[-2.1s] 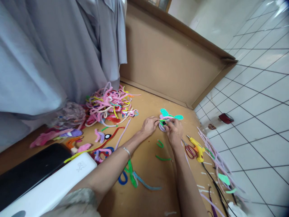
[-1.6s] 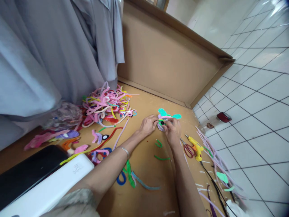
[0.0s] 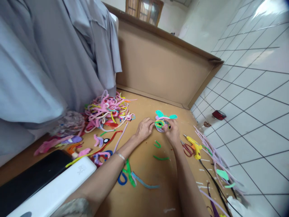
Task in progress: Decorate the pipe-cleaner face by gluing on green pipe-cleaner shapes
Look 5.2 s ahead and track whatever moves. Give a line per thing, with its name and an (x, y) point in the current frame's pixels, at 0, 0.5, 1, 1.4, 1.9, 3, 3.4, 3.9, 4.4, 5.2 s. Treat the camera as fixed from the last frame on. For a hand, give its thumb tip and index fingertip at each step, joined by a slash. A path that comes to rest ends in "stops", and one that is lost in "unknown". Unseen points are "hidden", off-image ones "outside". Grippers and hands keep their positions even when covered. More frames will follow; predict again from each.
right hand: (164, 125)/(163, 120) (159, 126)/(159, 127) (160, 124)/(163, 130) (159, 123)/(163, 129) (159, 124)/(162, 130) (162, 122)/(164, 127) (167, 123)/(166, 119) (164, 126)/(162, 118) (163, 125)/(160, 120) (163, 125)/(159, 123)

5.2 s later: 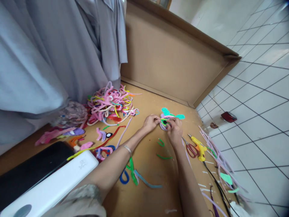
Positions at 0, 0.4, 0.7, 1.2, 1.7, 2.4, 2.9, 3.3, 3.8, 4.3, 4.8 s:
green pipe cleaner: (164, 122) (164, 122) (164, 122) (165, 122) (167, 120) (173, 141) (171, 144) (170, 143) (162, 147) (163, 141) (162, 140)
left hand: (160, 121)/(161, 122) (160, 121)/(161, 121) (160, 121)/(161, 121) (160, 121)/(160, 122) (165, 120)/(161, 122) (169, 146)/(164, 146) (166, 146)/(160, 152) (164, 146)/(162, 148) (162, 146)/(161, 146) (163, 143)/(155, 136) (169, 150)/(166, 147)
right hand: (168, 124)/(164, 121) (168, 124)/(164, 122) (168, 124)/(165, 122) (169, 124)/(167, 119) (168, 122)/(167, 119) (169, 145)/(168, 146) (167, 148)/(166, 147) (169, 147)/(170, 141) (163, 147)/(159, 146) (167, 148)/(165, 146) (166, 149)/(164, 147)

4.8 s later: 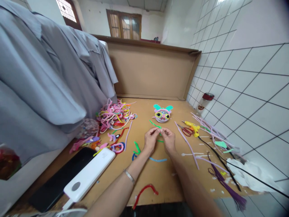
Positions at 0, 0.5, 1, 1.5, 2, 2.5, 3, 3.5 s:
green pipe cleaner: (156, 125) (156, 125) (162, 129) (165, 128) (162, 129) (156, 129) (159, 134) (160, 132)
left hand: (161, 130)/(160, 130) (159, 128)/(158, 129) (166, 134)/(163, 138) (166, 134)/(165, 137) (161, 129)/(159, 131) (157, 126)/(155, 129) (161, 131)/(160, 132) (156, 127)/(153, 131)
right hand: (160, 130)/(159, 131) (159, 130)/(157, 133) (163, 128)/(162, 130) (163, 128)/(165, 130) (164, 128)/(165, 128) (161, 130)/(160, 128) (161, 131)/(161, 133) (165, 129)/(167, 130)

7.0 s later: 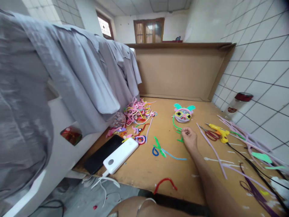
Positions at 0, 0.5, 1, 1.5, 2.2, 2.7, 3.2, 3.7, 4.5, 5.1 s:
green pipe cleaner: (176, 125) (189, 119) (179, 125) (174, 124) (176, 128) (180, 134) (185, 134) (178, 125) (175, 125) (178, 126)
red-handled scissors: (211, 134) (211, 134) (211, 134) (211, 134) (211, 134) (211, 134) (212, 133) (207, 128) (180, 133) (183, 134)
right hand: (181, 131)/(181, 132) (187, 127)/(187, 129) (184, 130)/(185, 130) (182, 130)/(182, 131) (184, 131)/(184, 132) (181, 132)/(181, 133) (207, 133)/(206, 135) (202, 128)/(204, 124) (176, 135)/(179, 131) (178, 134)/(180, 133)

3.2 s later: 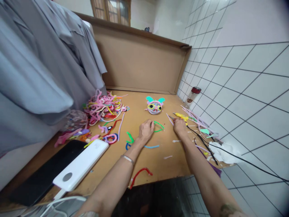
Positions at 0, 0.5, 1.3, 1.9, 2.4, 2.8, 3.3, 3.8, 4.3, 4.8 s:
green pipe cleaner: (158, 124) (151, 117) (149, 116) (151, 118) (151, 117) (143, 125) (143, 123) (145, 120) (144, 119) (148, 119)
red-handled scissors: (178, 119) (174, 116) (152, 124) (155, 124) (155, 124) (156, 126) (160, 123) (157, 125) (161, 122) (171, 121)
left hand: (152, 123)/(154, 125) (147, 119)/(150, 120) (147, 117)/(148, 117) (150, 120)/(151, 120) (149, 120)/(150, 122) (143, 116)/(143, 119) (144, 116)/(142, 118) (144, 119)/(146, 120) (143, 119)/(145, 121) (146, 119)/(148, 120)
right hand: (175, 121)/(174, 122) (171, 116)/(172, 113) (150, 126)/(153, 122) (152, 125)/(154, 124) (151, 125)/(154, 125) (154, 126)/(156, 125) (161, 126)/(161, 121) (157, 127)/(155, 123) (159, 124)/(160, 119) (170, 122)/(169, 121)

